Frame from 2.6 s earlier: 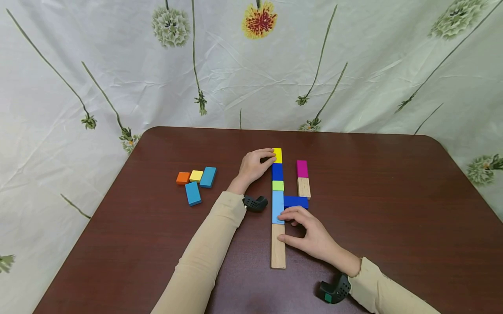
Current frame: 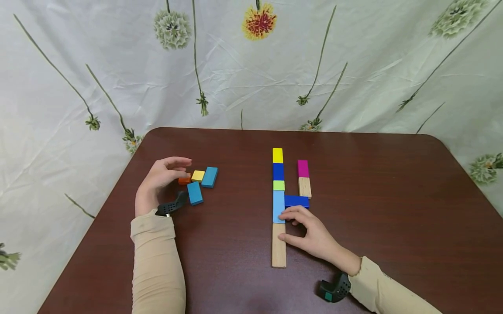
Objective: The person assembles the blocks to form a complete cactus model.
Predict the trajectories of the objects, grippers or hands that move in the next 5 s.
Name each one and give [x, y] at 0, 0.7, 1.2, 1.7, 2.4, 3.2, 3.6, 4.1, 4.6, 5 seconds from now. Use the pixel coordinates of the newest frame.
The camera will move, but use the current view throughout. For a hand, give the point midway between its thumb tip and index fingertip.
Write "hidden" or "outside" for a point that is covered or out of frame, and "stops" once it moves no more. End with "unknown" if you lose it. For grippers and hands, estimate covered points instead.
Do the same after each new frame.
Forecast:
small orange block: [185, 180] [189, 177] [191, 176] [199, 162] [234, 148] [259, 133] [262, 138] [264, 144] [266, 144] [273, 143]
left hand: [181, 167] [179, 173] [181, 173] [190, 161] [225, 148] [249, 132] [252, 137] [254, 143] [254, 142] [260, 141]

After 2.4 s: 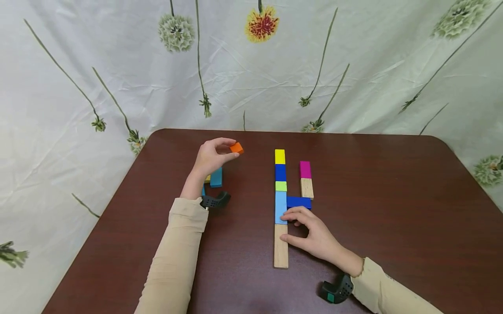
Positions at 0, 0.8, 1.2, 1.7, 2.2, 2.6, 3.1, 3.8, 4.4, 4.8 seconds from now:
small orange block: [237, 148] [261, 134] [264, 139] [266, 145] [268, 145] [276, 144] [280, 144] stops
left hand: [228, 148] [252, 133] [254, 138] [256, 144] [256, 143] [262, 142] [266, 142] stops

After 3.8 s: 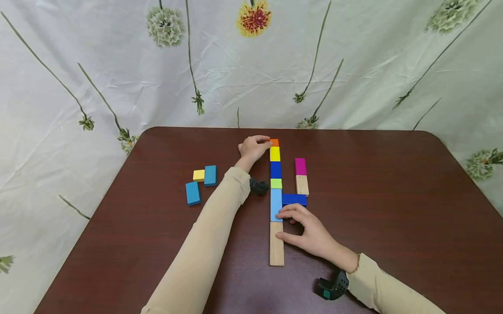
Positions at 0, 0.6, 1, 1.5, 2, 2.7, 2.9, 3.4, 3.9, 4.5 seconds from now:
teal rectangular block: [210, 175] [210, 175] [210, 175] [210, 175] [210, 175] [210, 175] [210, 175] [212, 171] [227, 164] [242, 167]
left hand: [261, 140] [261, 141] [261, 140] [256, 140] [225, 141] [199, 163] [202, 170] [204, 169] [219, 161] [234, 165]

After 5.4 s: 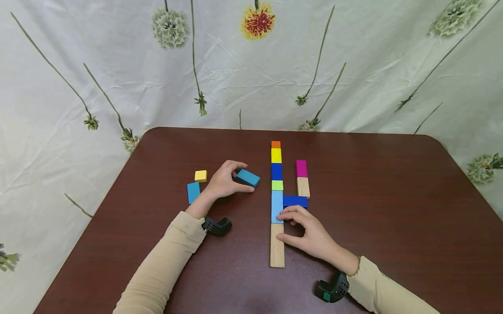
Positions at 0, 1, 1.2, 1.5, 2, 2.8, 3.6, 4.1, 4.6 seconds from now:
teal rectangular block: [248, 178] [258, 173] stops

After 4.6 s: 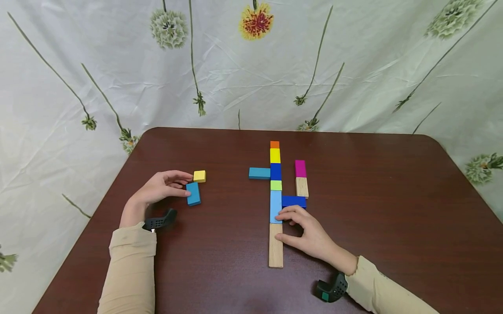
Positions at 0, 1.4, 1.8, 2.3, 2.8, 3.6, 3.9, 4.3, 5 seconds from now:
teal rectangular block: [193, 194] [208, 182] [214, 172] [226, 160] [239, 155] [246, 158] stops
small pale yellow block: [200, 176] [205, 167] stops
left hand: [182, 184] [198, 182] [205, 173] [215, 160] [226, 155] [234, 156] [234, 156] [234, 156] [239, 158]

